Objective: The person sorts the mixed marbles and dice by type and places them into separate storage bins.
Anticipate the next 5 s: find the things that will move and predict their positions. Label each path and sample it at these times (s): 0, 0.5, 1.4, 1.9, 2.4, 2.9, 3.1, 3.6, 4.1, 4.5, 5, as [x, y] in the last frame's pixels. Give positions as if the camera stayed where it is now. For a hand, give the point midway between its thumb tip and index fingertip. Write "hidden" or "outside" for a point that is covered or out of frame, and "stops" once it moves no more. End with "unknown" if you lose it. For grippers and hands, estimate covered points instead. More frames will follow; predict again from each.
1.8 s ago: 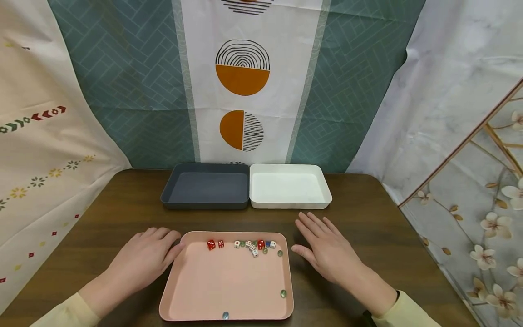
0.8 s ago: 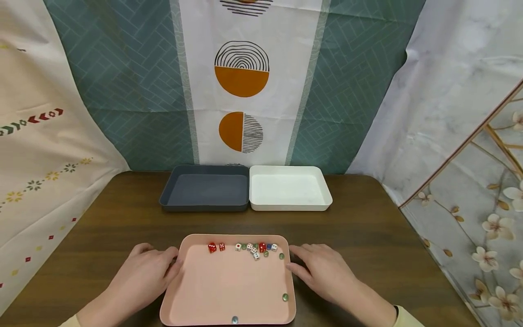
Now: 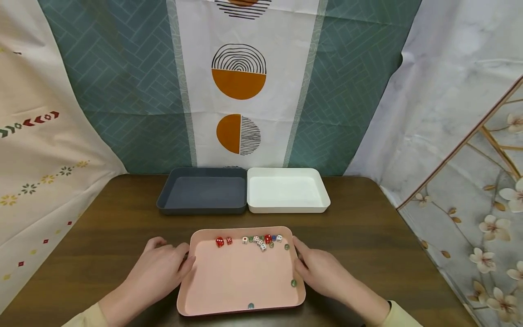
pink tray: [241, 270] [244, 264] [248, 257] [250, 250] stops
large red die: [220, 242] [220, 242] [220, 242] [220, 242] [220, 242] [220, 242] [220, 242] [220, 242] [220, 242] [220, 242] [250, 210]
left hand: [184, 262] [188, 255] [193, 249] [198, 243] [197, 240] [198, 230] [203, 227] [218, 225] [224, 225] stops
right hand: [292, 248] [295, 242] [297, 236] [296, 231] [295, 231] [295, 224] [294, 221] [288, 220] stops

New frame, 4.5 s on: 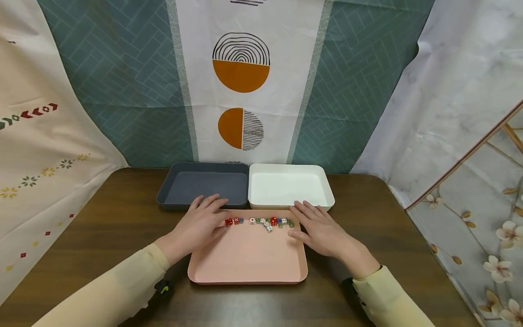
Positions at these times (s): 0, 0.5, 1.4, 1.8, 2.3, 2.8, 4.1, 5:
large red die: [229, 222] [233, 222] [232, 223] [232, 224] [232, 219] [224, 203] [207, 183] [203, 184]
left hand: [225, 224] [227, 223] [227, 225] [228, 225] [223, 220] [216, 205] [201, 187] [200, 189]

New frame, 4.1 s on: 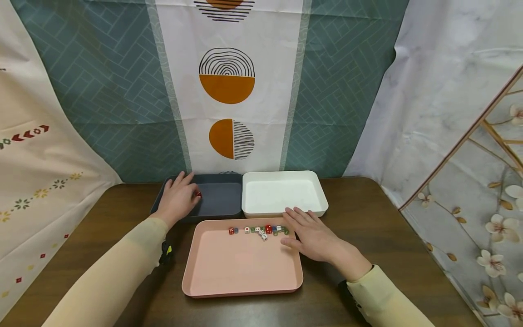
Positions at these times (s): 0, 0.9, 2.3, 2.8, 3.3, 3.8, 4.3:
left hand: [195, 198] [194, 200] [205, 197] [216, 213] [224, 228] [227, 239] [227, 240]

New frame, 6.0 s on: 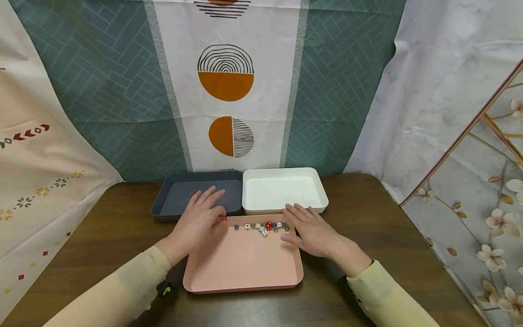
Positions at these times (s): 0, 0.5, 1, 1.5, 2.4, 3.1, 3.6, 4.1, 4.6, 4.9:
small red die: [223, 217] [217, 208] [212, 199] [207, 194] hidden hidden hidden [204, 196] stops
left hand: [219, 223] [213, 214] [208, 204] [203, 197] [202, 197] [204, 192] [217, 202] [235, 224] [243, 229] [245, 230]

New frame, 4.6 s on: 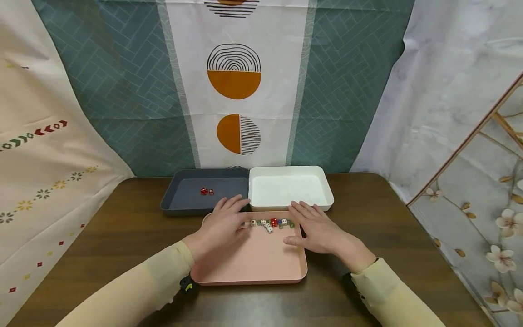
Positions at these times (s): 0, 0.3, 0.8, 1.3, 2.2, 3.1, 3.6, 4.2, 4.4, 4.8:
white die: [253, 223] [252, 224] [251, 225] [247, 226] [235, 210] [222, 189] [220, 191] [219, 193] hidden hidden
left hand: [249, 225] [251, 226] [249, 229] [246, 232] [231, 215] [219, 192] stops

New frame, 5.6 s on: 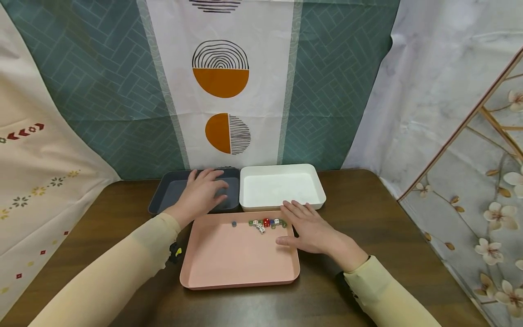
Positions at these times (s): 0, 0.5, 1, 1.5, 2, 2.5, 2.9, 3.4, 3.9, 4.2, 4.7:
white die: [255, 223] [255, 223] [255, 223] [255, 223] [254, 224] [253, 224] [251, 224] [247, 219] [238, 207] [230, 197] [222, 191]
left hand: [222, 194] [238, 205] [251, 220] [255, 224] [253, 228] [252, 229] [249, 227] [244, 221] [234, 213] [226, 202] [219, 194]

